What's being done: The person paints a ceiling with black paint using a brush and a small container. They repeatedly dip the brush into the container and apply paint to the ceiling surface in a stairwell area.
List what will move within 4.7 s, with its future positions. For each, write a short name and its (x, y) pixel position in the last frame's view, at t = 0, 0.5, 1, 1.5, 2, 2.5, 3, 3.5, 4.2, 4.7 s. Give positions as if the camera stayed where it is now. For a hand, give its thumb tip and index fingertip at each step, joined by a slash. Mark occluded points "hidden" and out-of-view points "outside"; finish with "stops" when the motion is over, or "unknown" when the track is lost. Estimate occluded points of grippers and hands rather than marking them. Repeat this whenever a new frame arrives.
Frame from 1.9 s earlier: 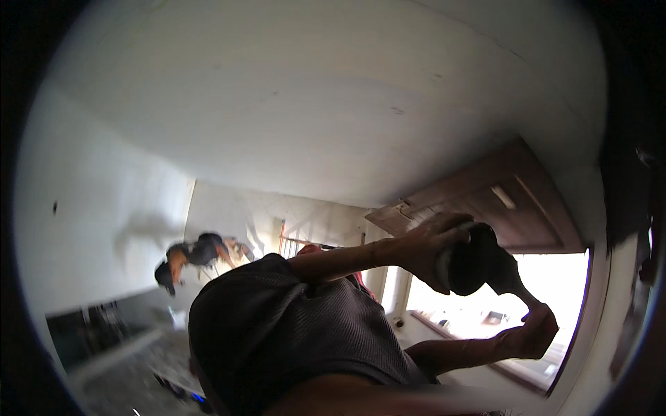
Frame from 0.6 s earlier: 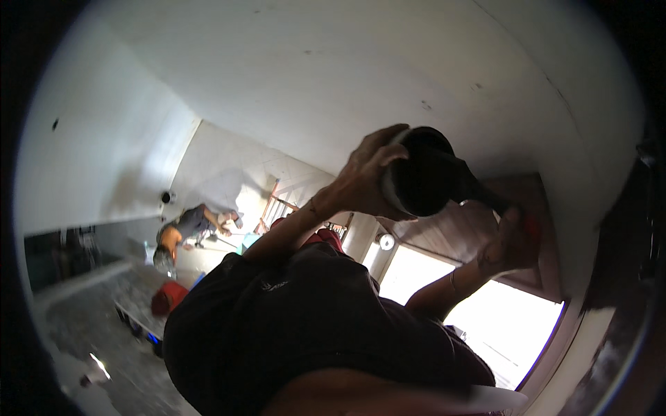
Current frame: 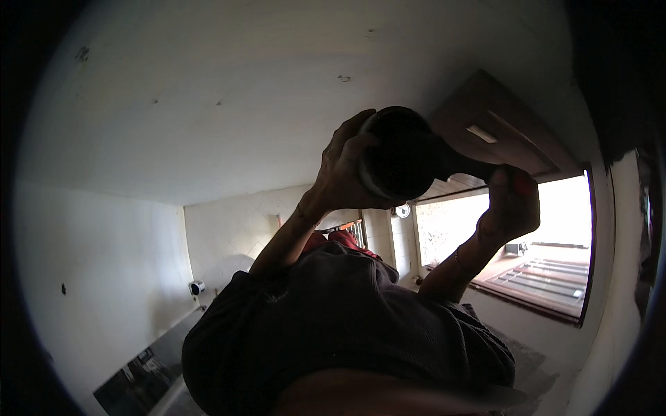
small round paint container: (395, 154) (445, 198) (505, 251) (512, 280) (516, 285) (516, 281) (523, 294) (512, 293) (505, 289) (496, 290)
paintbrush with red-tipped handle: (454, 161) (484, 229) (529, 296) (528, 324) (536, 327) (527, 329) hidden hidden hidden hidden
left hand: (401, 195)/(383, 132) (427, 227)/(454, 171) (470, 272)/(518, 231) (478, 297)/(528, 263) (483, 305)/(532, 266) (481, 302)/(534, 261) (484, 311)/(540, 272) (472, 311)/(528, 269) (465, 306)/(519, 266) (456, 309)/(508, 267)
right hand: (492, 164)/(501, 167) (499, 246)/(506, 238) (532, 313)/(538, 305) (526, 347)/(533, 342) (540, 356)/(548, 351) (525, 353)/(541, 348) outside unknown

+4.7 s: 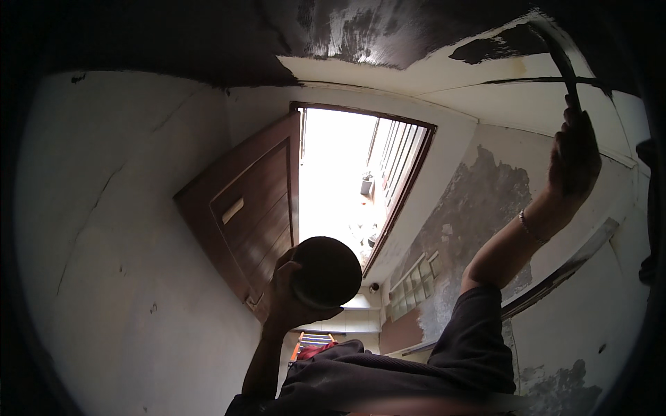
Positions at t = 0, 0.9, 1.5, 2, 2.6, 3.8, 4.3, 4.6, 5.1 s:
small round paint container: (325, 274) (314, 278) (316, 284) (316, 284) (319, 286) (320, 284) (318, 288) (316, 289) (311, 288)
paintbrush with red-tipped handle: (567, 75) (477, 76) (567, 81) (556, 73) (529, 73) (532, 59) (506, 70) (535, 62) (442, 101)
left hand: (337, 307)/(303, 264) (329, 310)/(290, 268) (330, 319)/(290, 274) (330, 320)/(289, 276) (332, 323)/(292, 277) (334, 323)/(294, 278) (332, 323)/(291, 283) (331, 327)/(289, 283) (327, 325)/(287, 282)
right hand: (574, 129)/(575, 105) (476, 95)/(465, 95) (555, 110)/(537, 102) (541, 98)/(523, 99) (528, 99)/(514, 106) (523, 80)/(499, 89) (509, 83)/(487, 95) (526, 82)/(500, 96) (447, 104)/(436, 107)

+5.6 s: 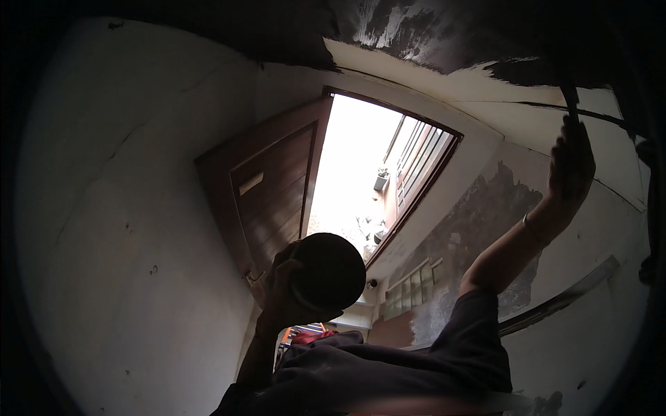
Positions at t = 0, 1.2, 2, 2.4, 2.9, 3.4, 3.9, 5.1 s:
small round paint container: (327, 272) (317, 271) (317, 272) (310, 270) (306, 267) hidden hidden (300, 270)
paintbrush with red-tipped handle: (569, 96) (529, 106) (503, 85) (502, 91) (472, 91) (580, 109) (512, 103) (549, 116)
left hand: (335, 310)/(304, 262) (329, 308)/(292, 260) (328, 309)/(291, 263) (323, 305)/(284, 260) (322, 302)/(282, 257) unknown
right hand: (569, 128)/(563, 112) (525, 132)/(516, 126) (506, 103)/(498, 94) (493, 105)/(478, 110) (473, 101)/(464, 103) (554, 130)/(551, 129) (507, 122)/(490, 130) (532, 134)/(519, 135)

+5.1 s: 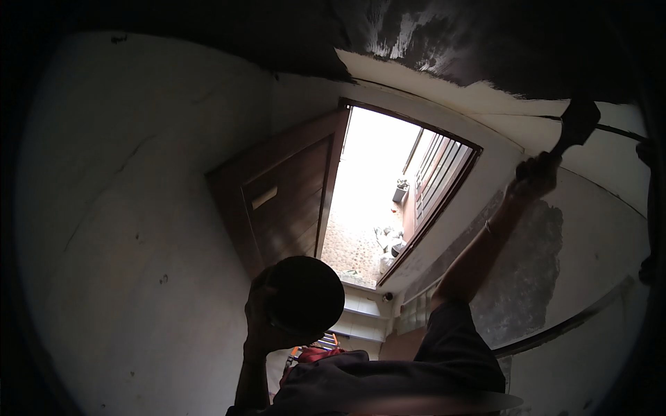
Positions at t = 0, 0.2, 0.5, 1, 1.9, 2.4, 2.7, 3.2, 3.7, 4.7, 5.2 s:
small round paint container: (305, 295) (303, 289) (305, 288) (302, 287) (295, 290) (278, 289) (282, 289) (280, 290) (282, 289) (272, 290) (267, 291)
paintbrush with red-tipped handle: (572, 131) (513, 107) (497, 123) (475, 119) (495, 105) (477, 105) (490, 115) (472, 118) (472, 109) (487, 102) (473, 112)
left hand: (319, 331)/(278, 286) (321, 327)/(280, 281) (319, 325)/(277, 281) (315, 323)/(273, 280) (307, 323)/(263, 285) (300, 321)/(254, 282) stops
right hand: (554, 152)/(541, 153) (508, 121)/(496, 129) (493, 141)/(480, 151) (477, 131)/(466, 141) (492, 119)/(478, 124) (470, 111)/(469, 117) (490, 123)/(483, 128) (469, 125)/(467, 124) (472, 120)/(468, 119) (475, 123)/(471, 119) (466, 124)/(461, 127)

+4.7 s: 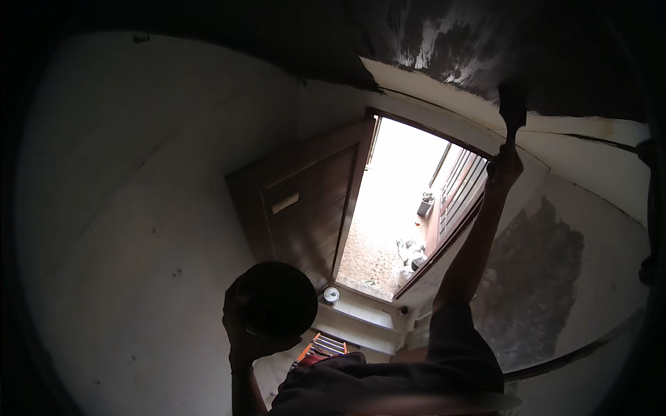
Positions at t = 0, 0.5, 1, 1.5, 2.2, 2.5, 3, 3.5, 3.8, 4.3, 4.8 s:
paintbrush with red-tipped handle: (513, 119) (499, 129) (502, 130) (523, 133) (512, 124) (519, 137) (515, 139) (548, 146) (526, 123) (509, 146) (505, 140)
right hand: (500, 140)/(496, 135) (492, 141)/(486, 144) (503, 143)/(495, 140) (519, 152)/(511, 146) (513, 135)/(506, 144) (518, 147)/(510, 163) (519, 150)/(520, 153) (536, 165)/(530, 179) (523, 140)/(524, 154) (516, 156)/(505, 165) (508, 147)/(498, 156)

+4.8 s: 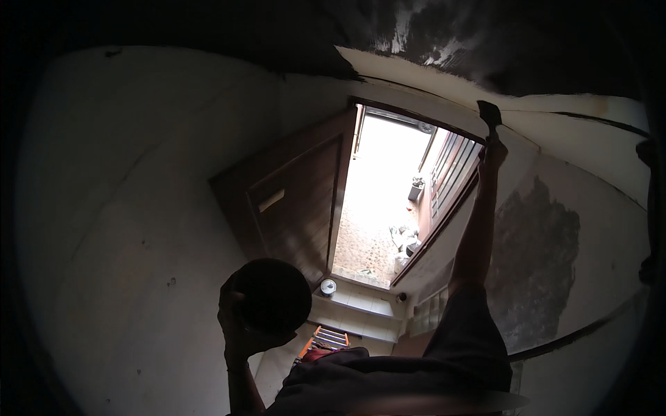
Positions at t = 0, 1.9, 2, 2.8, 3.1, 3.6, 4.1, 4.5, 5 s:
small round paint container: (271, 297) (264, 305) (264, 305) (251, 322) (256, 316) (239, 326) (207, 348) (203, 347) (214, 342)
paintbrush with red-tipped handle: (491, 121) (516, 91) (524, 92) (541, 107) (384, 176) (261, 317) (219, 341) (217, 345) (220, 339)
left hand: (292, 333)/(240, 293) (287, 341)/(233, 303) (287, 341)/(233, 303) (281, 352)/(221, 316) (282, 339)/(230, 314) (265, 333)/(209, 323) (243, 354)/(179, 351) (239, 352)/(177, 355) (246, 351)/(191, 349)
right hand: (495, 128)/(485, 138) (517, 111)/(508, 110) (528, 116)/(519, 112) (531, 129)/(518, 131) (398, 216)/(396, 210) (270, 316)/(278, 311) (220, 345)/(210, 333) (221, 347)/(209, 338) (221, 346)/(217, 333)

